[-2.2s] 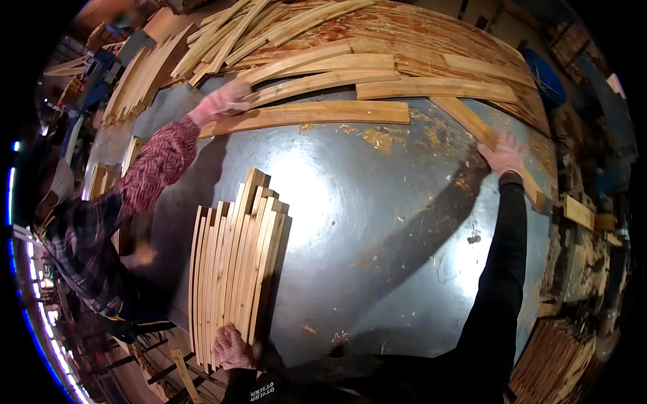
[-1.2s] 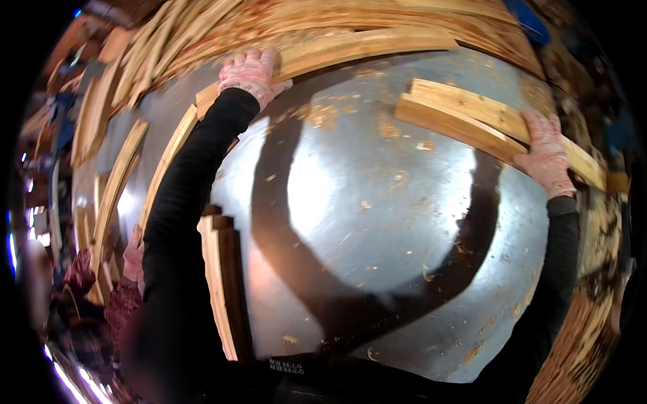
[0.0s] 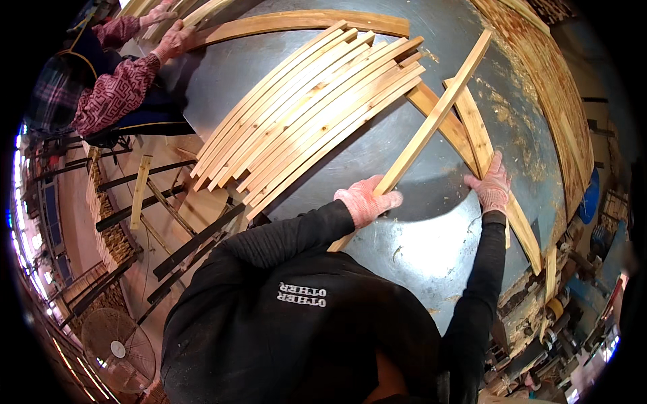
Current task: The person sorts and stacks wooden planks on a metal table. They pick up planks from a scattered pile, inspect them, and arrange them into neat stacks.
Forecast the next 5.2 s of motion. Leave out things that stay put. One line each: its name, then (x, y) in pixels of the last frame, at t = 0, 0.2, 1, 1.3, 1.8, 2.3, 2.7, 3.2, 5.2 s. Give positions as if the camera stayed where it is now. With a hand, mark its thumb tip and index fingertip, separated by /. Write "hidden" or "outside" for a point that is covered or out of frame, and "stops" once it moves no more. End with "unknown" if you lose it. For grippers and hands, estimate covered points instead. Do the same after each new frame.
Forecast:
long pale wooden plank: (420, 136) (411, 143) (381, 119) (371, 107) (355, 101) hidden hidden hidden hidden
tan wooden plank: (457, 134) (467, 135) (428, 146) (391, 142) (380, 121) (380, 121) (380, 121) (380, 121) hidden
pale knotty wooden plank: (490, 167) (489, 155) (393, 116) (373, 111) (357, 108) hidden hidden hidden hidden
pale wooden plank: hidden hidden (540, 164) (540, 164) (540, 164) (518, 110) (537, 158) (521, 136) (404, 114)
pale wooden plank: hidden hidden hidden (561, 253) (561, 253) (561, 253) (561, 253) (538, 218) (414, 120)
reddish wooden plank: hidden hidden hidden hidden hidden hidden hidden (524, 215) (513, 166)
left hand: (397, 199)/(389, 186) (377, 197)/(368, 182) (340, 191)/(329, 153) (315, 180)/(311, 146) (293, 182)/(303, 144) (297, 185)/(298, 145) (293, 162)/(297, 133) (383, 186)/(390, 146) (356, 160)/(362, 119)
right hand: (475, 176)/(499, 152) (478, 177)/(502, 158) (375, 138)/(392, 142) (358, 162)/(398, 155) (452, 205)/(463, 189) (480, 130)/(493, 123) (489, 192)/(511, 171) (482, 143)/(504, 133) (489, 178)/(487, 174)

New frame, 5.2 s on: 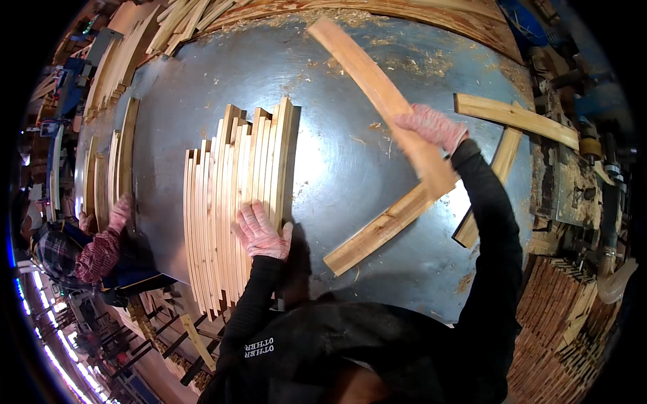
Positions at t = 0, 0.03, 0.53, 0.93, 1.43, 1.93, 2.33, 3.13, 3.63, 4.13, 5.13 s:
stack of wooden planks: (235, 202) (235, 202) (235, 202) (235, 202) (235, 202) (235, 202) (235, 202) (235, 202) (235, 202) (252, 204) (223, 166)
reddish wooden plank: (384, 101) (389, 105) (270, 121) (147, 112) (136, 110) (103, 166) hidden hidden hidden hidden hidden
yellowish wooden plank: (518, 117) (518, 117) (487, 103) (439, 108) (446, 144) (426, 137) (407, 162) (327, 182) (293, 161) hidden hidden
pale wooden plank: hidden hidden hidden (539, 120) (539, 120) (539, 120) (539, 120) (341, 181) (309, 161) hidden hidden
pale wooden plank: hidden hidden hidden hidden hidden hidden (459, 103) (459, 103) (380, 134) (224, 237) hidden
left hand: (288, 224)/(257, 200) (296, 221)/(262, 196) (304, 212)/(302, 208) (177, 163)/(176, 167) (156, 149)/(156, 154) (170, 103)/(162, 96) (353, 252)/(341, 198) (336, 241)/(340, 228) (290, 252)/(278, 230) (191, 239)/(184, 240) (175, 169)/(183, 164)
right hand: (404, 125)/(405, 121) (401, 126)/(399, 128) (450, 115)/(455, 76) (412, 104)/(400, 80) (399, 135)/(389, 111) (357, 121)/(346, 104) (391, 184)/(382, 178) (345, 196)/(366, 178) (389, 134)/(409, 144) (286, 195)/(320, 173) (237, 129)/(253, 115)

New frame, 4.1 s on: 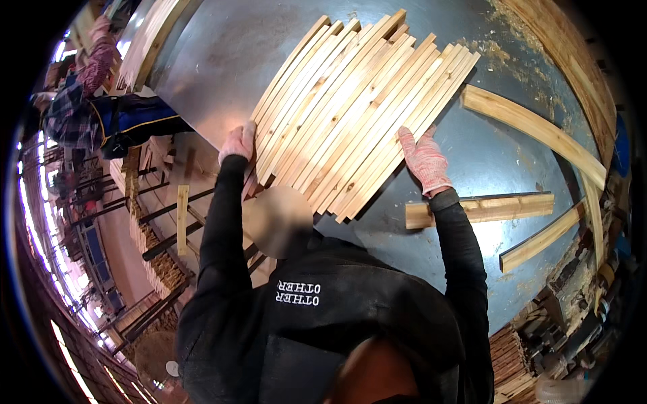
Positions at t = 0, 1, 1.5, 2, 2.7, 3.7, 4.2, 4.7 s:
stack of wooden planks: (352, 116) (342, 70) outside (330, 83) (260, 79) (256, 79) (257, 38) (257, 38)
brown-streaked wooden plank: (480, 209) (480, 209) (480, 209) (480, 209) (480, 209) (480, 209) (514, 171) (480, 150)
left hand: (255, 122)/(241, 120) (269, 44)/(278, 43) outside (271, 78)/(266, 65) (202, 81)/(203, 77) (181, 113)/(188, 113) (250, 94)/(240, 78) (414, 181)/(419, 181)
right hand: (401, 126)/(431, 125) (396, 40)/(405, 37) unknown

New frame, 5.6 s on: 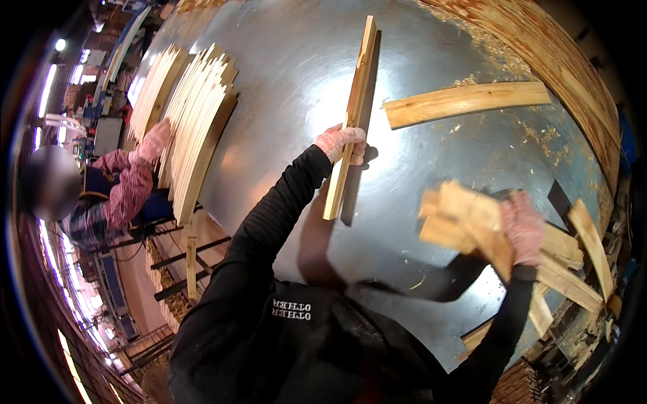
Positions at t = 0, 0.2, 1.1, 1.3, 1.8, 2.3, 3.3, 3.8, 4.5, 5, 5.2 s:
brown-streaked wooden plank: (351, 116) (314, 145) (196, 120) (191, 121) (182, 132) (182, 132) (182, 132) hidden hidden hidden hidden
wide yellowish wooden plank: (465, 100) (465, 100) (454, 90) (441, 79) (346, 130) (295, 141) (314, 141) (295, 128) (319, 123) (294, 149) (294, 149)
reddish-streaked wooden plank: (592, 245) (592, 245) (592, 245) (592, 245) (592, 245) (368, 154) (302, 186) (290, 154) (305, 156) (302, 179) (302, 179)
loose bunch of wooden planks: (495, 230) (466, 257) (441, 258) (441, 258) (441, 258) (441, 258) (473, 276) (453, 279) stops
wide pale wooden plank: hidden hidden hidden hidden (384, 189) (384, 189) (384, 189) (384, 189) (384, 189) (384, 189) (424, 133)
dark-edged wooden plank: hidden hidden hidden hidden hidden hidden (506, 133) (475, 122) (585, 170) (242, 131) (234, 139)
wide knotty wooden plank: hidden hidden hidden hidden hidden hidden (468, 247) (442, 203) stops
left hand: (360, 133)/(361, 139) (336, 163)/(336, 170) (181, 166)/(177, 163) (178, 160)/(174, 155) (318, 157)/(332, 160) (264, 148)/(309, 153) (307, 211)/(308, 199) (281, 218)/(275, 209) (298, 217)/(284, 198) (251, 200)/(270, 186) (227, 196)/(224, 181)
right hand: (506, 203)/(514, 194) (431, 230)/(438, 209) (427, 99)/(411, 67) (406, 83)/(394, 58) (377, 138)/(371, 110) (389, 176)/(410, 172) (394, 280)/(408, 240) (478, 146)/(497, 119) (623, 221)/(625, 167) (278, 131)/(331, 103) (401, 133)/(453, 133)

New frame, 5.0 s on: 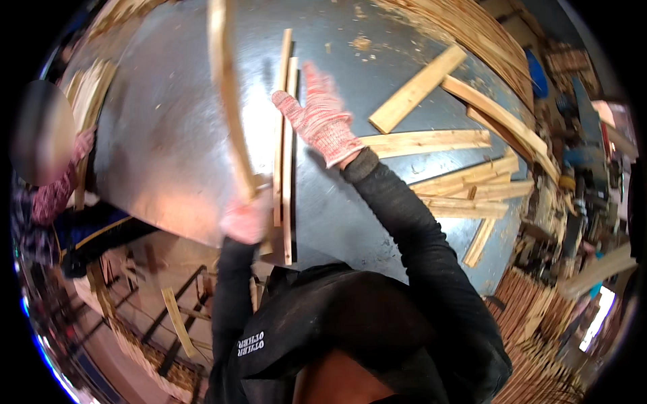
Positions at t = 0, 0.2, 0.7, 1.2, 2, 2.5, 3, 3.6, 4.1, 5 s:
wide yellowish wooden plank: (280, 131) (280, 131) (281, 116) (263, 109) (235, 125) stops
reddish-streaked wooden plank: (290, 160) (290, 160) (286, 152) (269, 140) (252, 157) stops
wide pale wooden plank: (418, 89) (424, 77) (344, 128) (289, 131) (268, 146) (268, 146) (268, 146) (268, 146) (268, 146) hidden
dark-edged wooden plank: (231, 111) (197, 142) (197, 158) stops
tan wooden plank: (497, 111) (497, 111) (497, 111) (420, 74) (289, 121) (265, 164) (261, 139) stops
golden wooden plank: hidden (519, 116) (519, 116) (519, 116) (478, 107) (425, 144) (407, 110) (402, 122) (387, 148) (298, 137)
light wooden plank: hidden hidden hidden hidden hidden (420, 165) (399, 175) (424, 169) (386, 146) (303, 135)
orange-tinted wooden planks: hidden hidden hidden hidden hidden hidden (388, 187) (389, 194) (384, 188) (354, 162)
left hand: (249, 194)/(259, 176) (201, 213)/(191, 199) (290, 183)/(257, 166) (268, 201)/(241, 174) (278, 199)/(241, 172) (258, 192)/(251, 173) (271, 196)/(234, 172) (367, 163)/(370, 156) (366, 203)/(377, 191) (291, 222)/(299, 215)
right hand: (274, 103)/(317, 71) (374, 91)/(417, 82) (316, 204)/(319, 175) (447, 106)/(451, 92) (454, 114)/(449, 79) (408, 176)/(386, 154) (361, 232)/(355, 230) (412, 198)/(406, 190) (381, 170)/(421, 161) (361, 149)/(341, 142)

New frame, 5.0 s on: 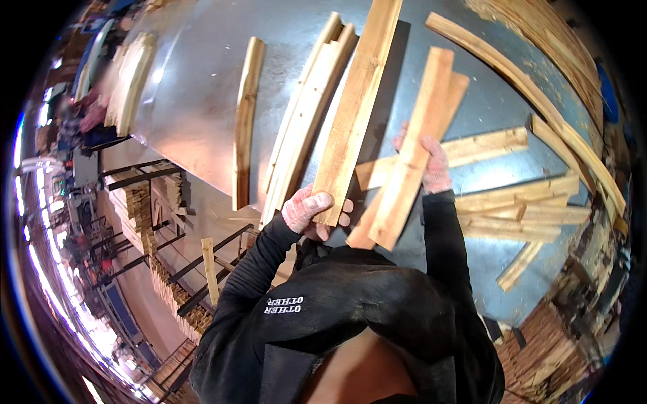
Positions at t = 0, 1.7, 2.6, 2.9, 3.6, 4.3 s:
golden wooden plank: (356, 111) (308, 104) hidden hidden hidden hidden
light wooden plank: (364, 111) (318, 105) hidden hidden hidden hidden
orange-tinted wooden planks: (414, 151) (329, 97) (332, 108) stops
reddish-brown wooden plank: (505, 69) (453, 45) (234, 85) (259, 80) stops
yellowish knotty wooden plank: hidden (541, 137) (453, 82) (463, 95) (357, 101) (382, 102)
left hand: (331, 196)/(343, 190) (300, 174)/(266, 148) (218, 156)/(210, 148) (237, 138)/(214, 123) (313, 179)/(276, 142) (321, 179)/(281, 139)
right hand: (424, 140)/(406, 127) (468, 87)/(466, 87) (439, 86)/(434, 54) (457, 102)/(451, 85) (333, 152)/(329, 129) (363, 147)/(372, 153)

